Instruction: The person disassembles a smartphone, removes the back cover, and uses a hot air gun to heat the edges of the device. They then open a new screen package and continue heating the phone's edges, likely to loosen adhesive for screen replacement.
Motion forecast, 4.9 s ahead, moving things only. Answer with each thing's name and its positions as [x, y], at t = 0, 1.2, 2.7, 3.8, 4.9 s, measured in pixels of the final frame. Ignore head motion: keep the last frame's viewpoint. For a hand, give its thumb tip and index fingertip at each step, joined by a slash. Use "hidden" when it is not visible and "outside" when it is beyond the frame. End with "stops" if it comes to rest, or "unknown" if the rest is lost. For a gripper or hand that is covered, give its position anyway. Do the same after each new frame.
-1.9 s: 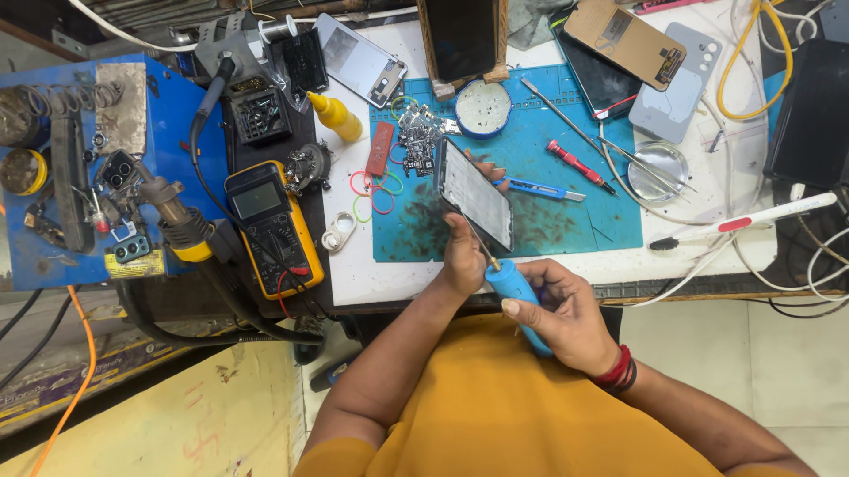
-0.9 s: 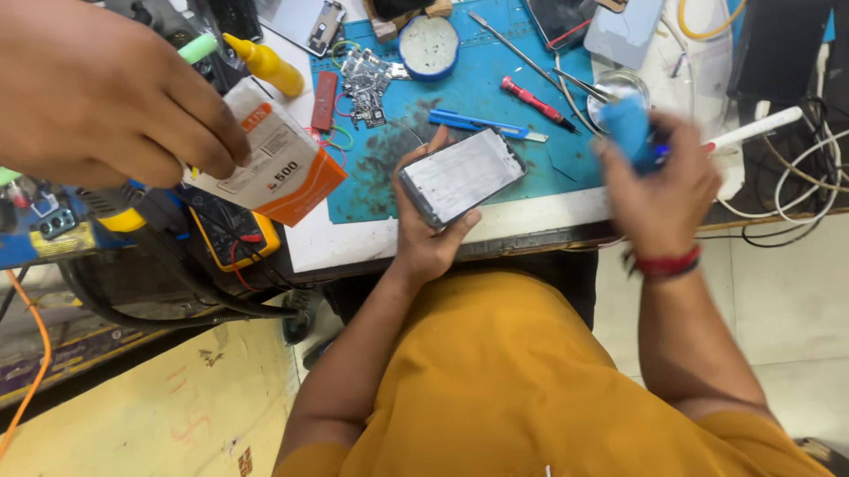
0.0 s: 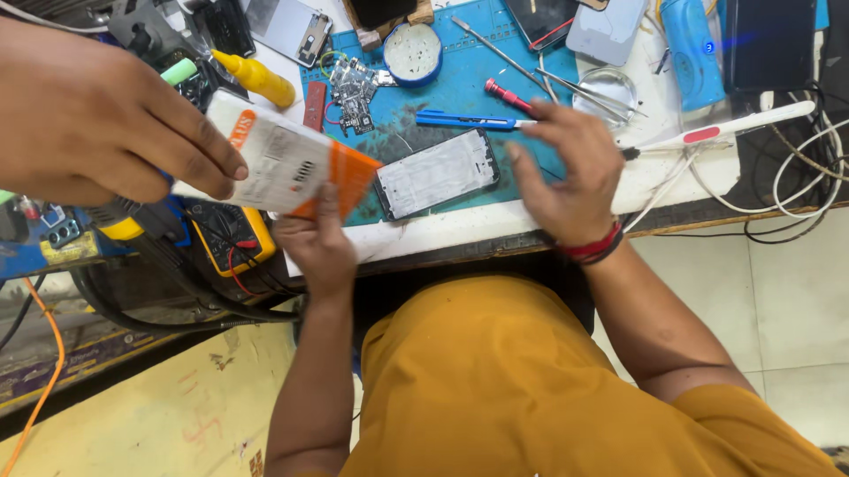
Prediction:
orange and white screen package: [281, 164] [305, 82] [418, 11] stops
new phone screen with orange flex cable: hidden [494, 123] [429, 99] [422, 112] [434, 117]
left hand: [330, 187]/[329, 178] [312, 99]/[284, 4] [433, 161]/[459, 152] [436, 165]/[457, 159] [453, 190]/[463, 161]
right hand: [513, 145]/[530, 128] [538, 144]/[516, 133] [481, 183]/[467, 152] [477, 189]/[464, 179] [471, 188]/[484, 144]

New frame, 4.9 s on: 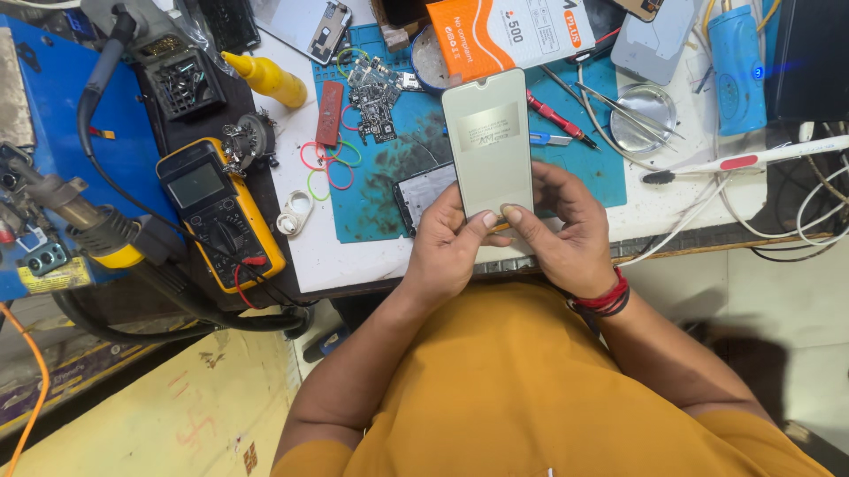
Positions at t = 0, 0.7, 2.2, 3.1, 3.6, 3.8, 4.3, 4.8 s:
phone body with exposed silver plate: [423, 193] [423, 193] [432, 183] [426, 169] [424, 169] [422, 171] [422, 169] [430, 168]
blue rotary glue remover tool: [736, 70] [736, 70] [729, 54] [553, 219] [532, 250] [533, 264] [533, 276] [528, 265]
new phone screen with orange flex cable: [490, 148] [537, 29] [533, 16] stops
left hand: [490, 214]/[500, 183] [459, 219]/[451, 186] [412, 176]/[437, 136] [324, 160]/[404, 111] stops
right hand: [511, 213]/[526, 167] [575, 37]/[565, 28] [708, 83]/[758, 53] [559, 214]/[539, 202] [515, 269]/[526, 230] [517, 280]/[533, 248] [515, 288]/[532, 259] [521, 260]/[512, 233]

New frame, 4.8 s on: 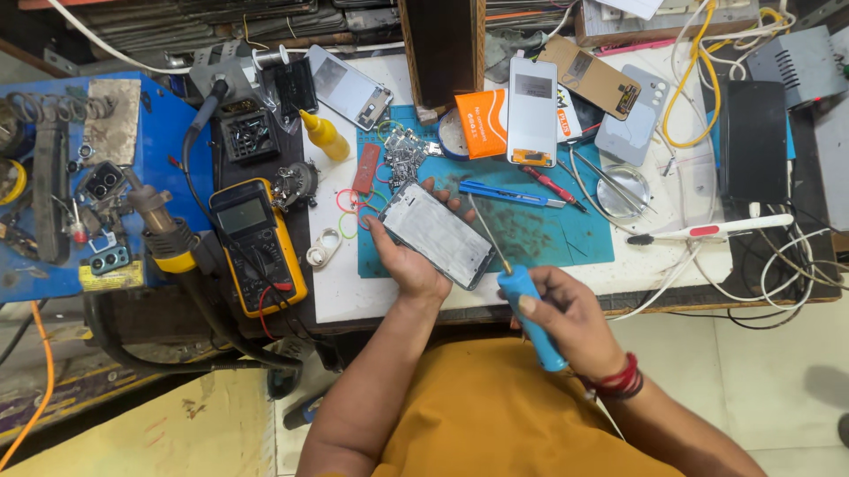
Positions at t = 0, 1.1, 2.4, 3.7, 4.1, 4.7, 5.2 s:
phone body with exposed silver plate: [439, 236] [431, 234] [435, 236] [452, 231] stops
blue rotary glue remover tool: [528, 309] [529, 333] [519, 329] [577, 210] stops
black smartphone with teal edge: hidden hidden hidden hidden hidden [537, 161] [573, 150]
left hand: [361, 218]/[427, 182] [356, 226]/[420, 183] [360, 233]/[418, 184] [382, 226]/[409, 191] stops
right hand: [522, 304]/[514, 283] [519, 350]/[533, 322] [513, 345]/[523, 320] unknown

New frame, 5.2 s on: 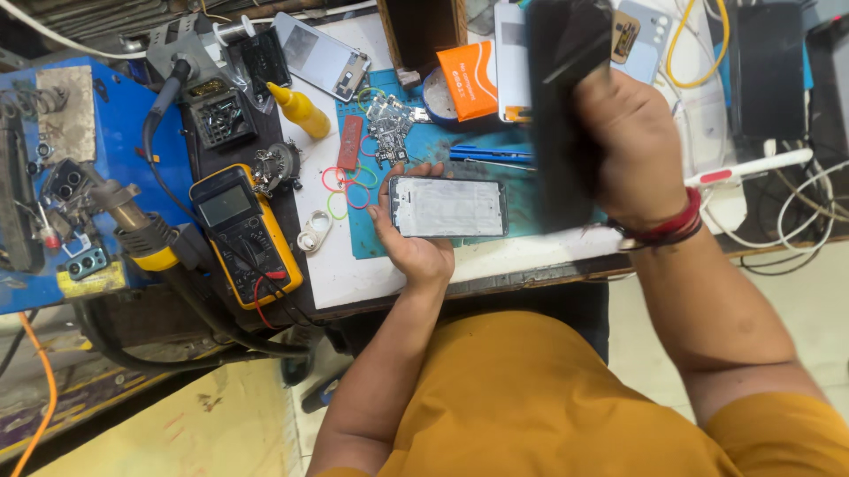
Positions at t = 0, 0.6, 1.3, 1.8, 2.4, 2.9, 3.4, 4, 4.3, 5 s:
phone body with exposed silver plate: [448, 207] [449, 204] [449, 207] [448, 206] [412, 203] [411, 205] [415, 212] stops
blue rotary glue remover tool: [520, 164] [520, 164] [520, 164] [520, 164] [520, 164] [559, 184] [541, 276] [541, 282] stops
left hand: [369, 207]/[401, 167] [366, 209]/[400, 165] [369, 215]/[404, 168] [370, 214]/[402, 166] [363, 218]/[389, 156] [332, 195]/[395, 147] [337, 177]/[421, 151] [339, 178]/[420, 152] stops
right hand: [598, 81]/[568, 116] [591, 67]/[571, 98] [546, 142]/[555, 129] [538, 154]/[551, 128] [537, 162]/[555, 126] [553, 201]/[576, 164] [537, 297]/[556, 262] [534, 302]/[554, 270] [533, 302]/[552, 270] [530, 307]/[549, 275]

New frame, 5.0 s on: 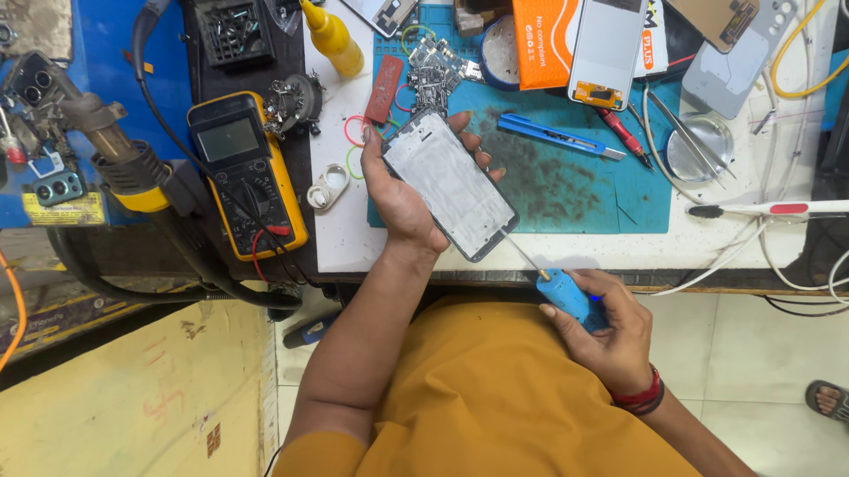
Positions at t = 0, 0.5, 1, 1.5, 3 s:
phone body with exposed silver plate: [450, 184] [446, 181] [440, 175] [437, 174] [445, 205]
blue rotary glue remover tool: [568, 295] [560, 297] [556, 298] [552, 297] [550, 294]
left hand: [364, 133]/[463, 115] [360, 138]/[453, 111] [354, 143]/[441, 107] [345, 154]/[428, 106] [410, 247]/[422, 166]
right hand: [546, 307]/[575, 277] [542, 310]/[567, 281] [539, 312]/[564, 282] [535, 312]/[561, 281] [533, 310]/[546, 280]

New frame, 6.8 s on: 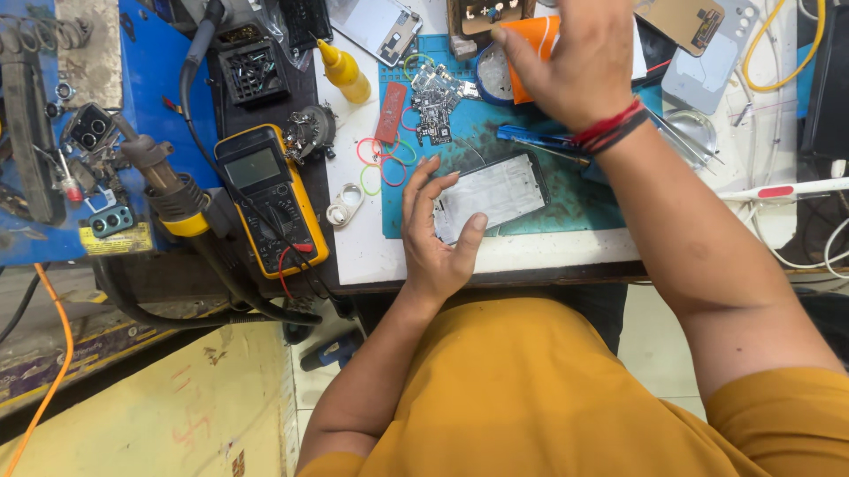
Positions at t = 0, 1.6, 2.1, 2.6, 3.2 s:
blue rotary glue remover tool: [593, 172] hidden hidden hidden [618, 173]
left hand: [482, 216]/[454, 179] [441, 218]/[459, 180] [442, 219]/[461, 181] [442, 219]/[460, 180] [480, 214]/[453, 168]
right hand: [506, 38]/outside [485, 25]/[496, 5] unknown

